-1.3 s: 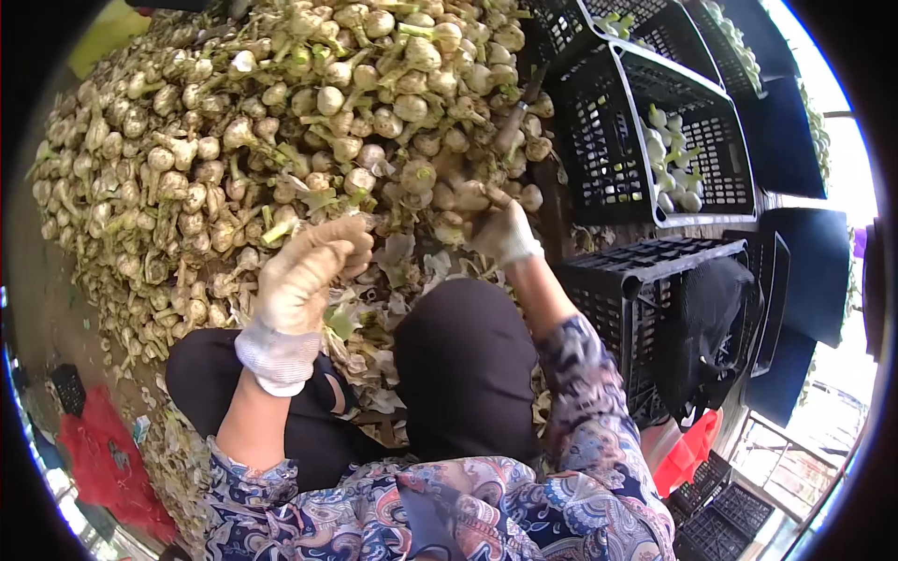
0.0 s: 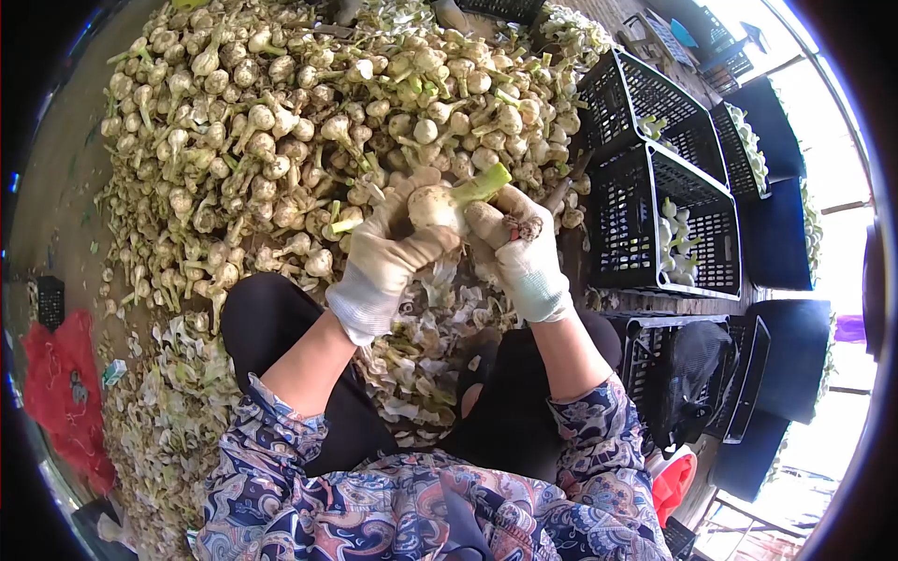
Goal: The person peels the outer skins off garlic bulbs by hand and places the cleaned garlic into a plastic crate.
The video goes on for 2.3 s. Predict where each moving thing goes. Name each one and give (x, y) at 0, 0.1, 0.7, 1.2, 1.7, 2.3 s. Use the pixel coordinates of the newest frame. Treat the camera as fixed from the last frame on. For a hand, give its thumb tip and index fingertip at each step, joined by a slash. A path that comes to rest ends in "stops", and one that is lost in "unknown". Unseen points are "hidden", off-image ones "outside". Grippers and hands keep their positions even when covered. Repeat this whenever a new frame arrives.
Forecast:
garlic bulb with green stem: (436, 209) (445, 212) (471, 237) (430, 236) (445, 261) (459, 229)
small knife with reddish handle: (522, 227) (527, 230) (554, 220) (481, 310) (512, 245) (499, 250)
left hand: (446, 226)/(435, 180) (433, 206)/(443, 182) (475, 246)/(472, 205) (442, 245)/(444, 200) (446, 286)/(459, 200) (468, 262)/(454, 183)
right hand: (471, 208)/(462, 198) (474, 211)/(466, 198) (508, 210)/(490, 200) (492, 286)/(460, 261) (471, 246)/(462, 239) (488, 242)/(492, 231)

